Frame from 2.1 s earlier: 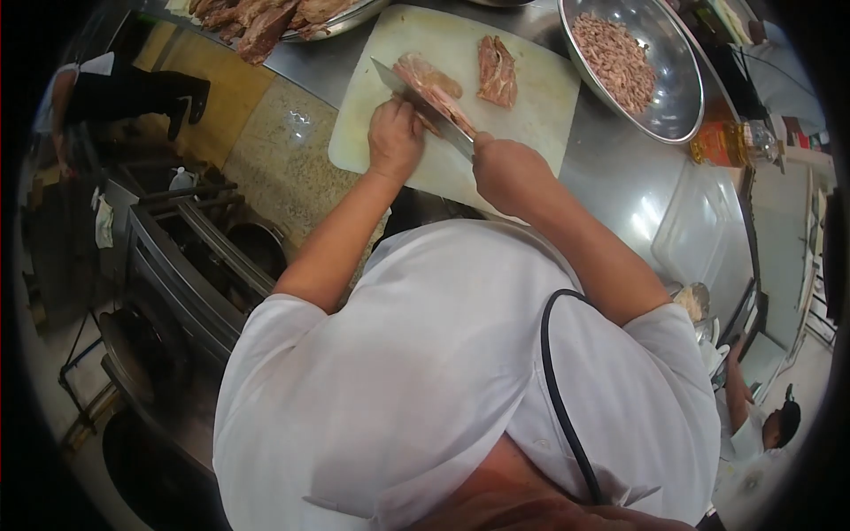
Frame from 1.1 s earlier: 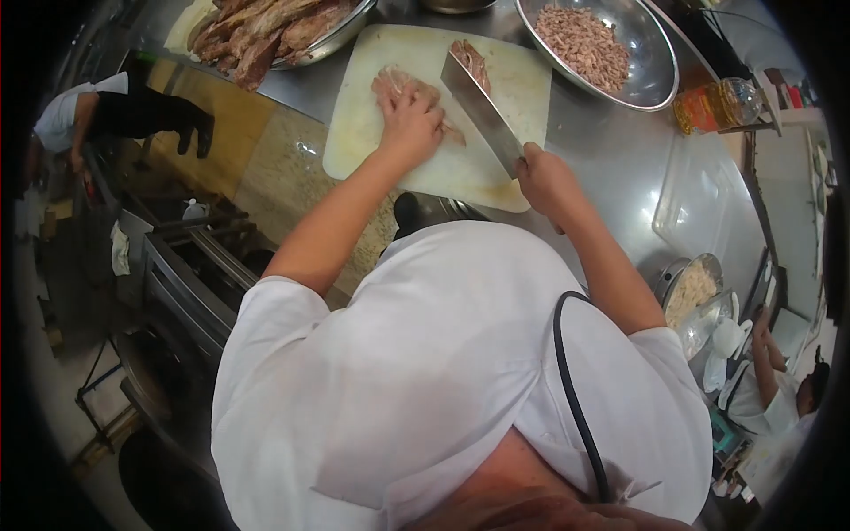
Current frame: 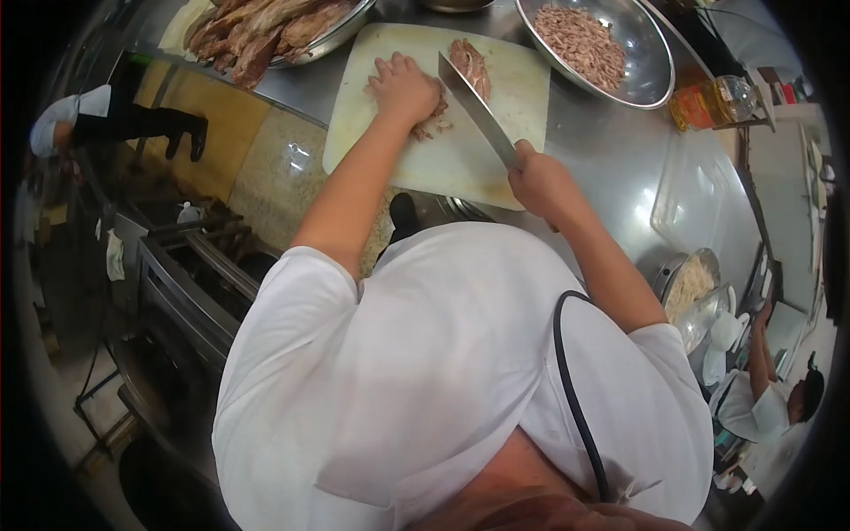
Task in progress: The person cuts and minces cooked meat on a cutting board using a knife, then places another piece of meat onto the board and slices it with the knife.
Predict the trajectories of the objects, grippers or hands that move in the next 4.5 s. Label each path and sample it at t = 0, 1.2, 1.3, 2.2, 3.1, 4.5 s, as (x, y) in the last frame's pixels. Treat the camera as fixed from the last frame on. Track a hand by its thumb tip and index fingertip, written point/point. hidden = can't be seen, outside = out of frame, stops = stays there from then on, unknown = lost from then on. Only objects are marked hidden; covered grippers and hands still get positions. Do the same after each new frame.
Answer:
steel cleaver knife: (479, 113) (453, 106) (452, 107) (450, 109) (439, 102) (455, 108)
pale pink cooked meat slab: (414, 102) (425, 121) stops
left hand: (430, 79)/(401, 58) (420, 99)/(418, 87) (420, 100)/(419, 88) (419, 98)/(417, 89) (418, 102)/(417, 86) (419, 111)/(417, 103)
right hand: (518, 170)/(525, 166) (505, 165)/(508, 162) (504, 165)/(503, 162) (504, 161)/(504, 159) (488, 147)/(489, 143) (500, 158)/(506, 159)

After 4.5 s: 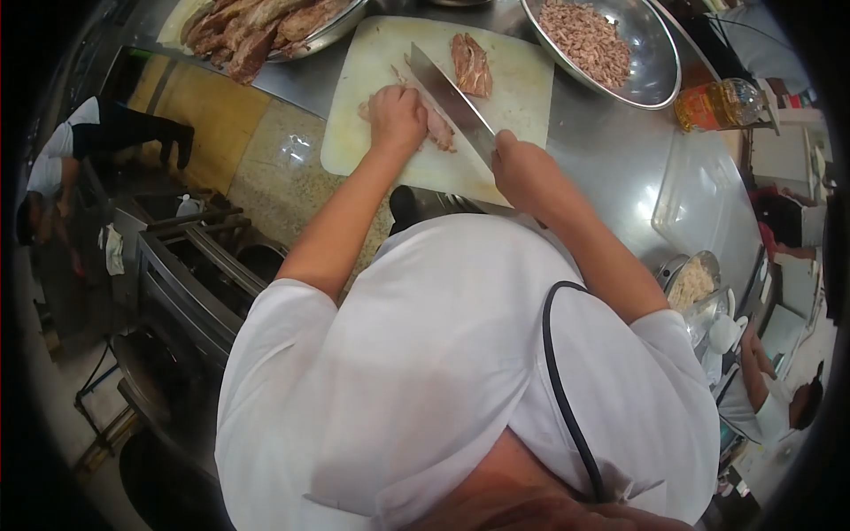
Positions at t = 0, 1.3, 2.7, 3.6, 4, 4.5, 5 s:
steel cleaver knife: (456, 105) (417, 81) (415, 101) (408, 93) (420, 93) (414, 91) (400, 103)
pale pink cooked meat slab: (425, 114) (421, 105) (412, 111) (403, 113) stops
left hand: (419, 107)/(417, 98) (420, 107)/(418, 96) (414, 124)/(396, 100) (418, 140)/(403, 111) (407, 139)/(393, 110) (408, 145)/(397, 123) (407, 141)/(393, 122)
right hand: (501, 157)/(507, 157) (463, 133)/(463, 130) (463, 142)/(466, 135) (453, 135)/(455, 125) (467, 158)/(475, 147) (452, 144)/(462, 135) (443, 150)/(456, 144)

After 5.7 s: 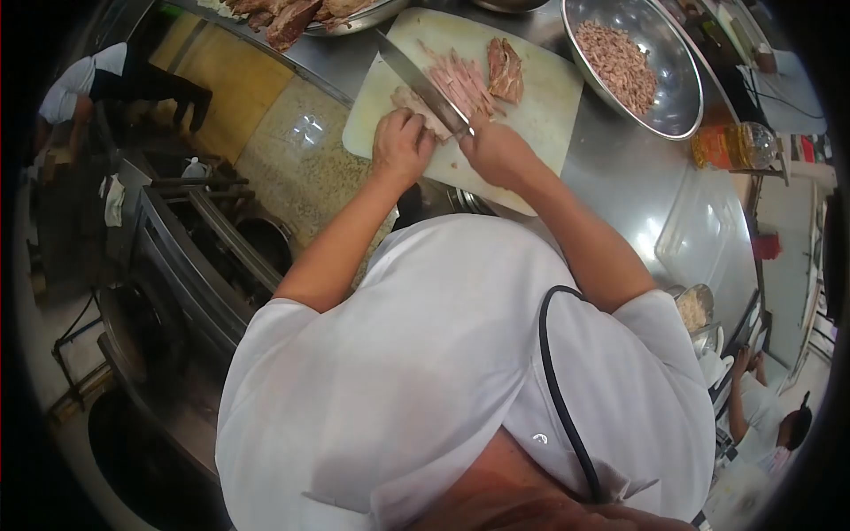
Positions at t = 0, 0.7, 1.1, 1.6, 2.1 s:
steel cleaver knife: (426, 88) (427, 92) (419, 92) (417, 73) (422, 92)
left hand: (429, 134)/(423, 119) (424, 134)/(422, 124) (415, 131)/(410, 120) (406, 138)/(403, 125) (421, 137)/(418, 126)

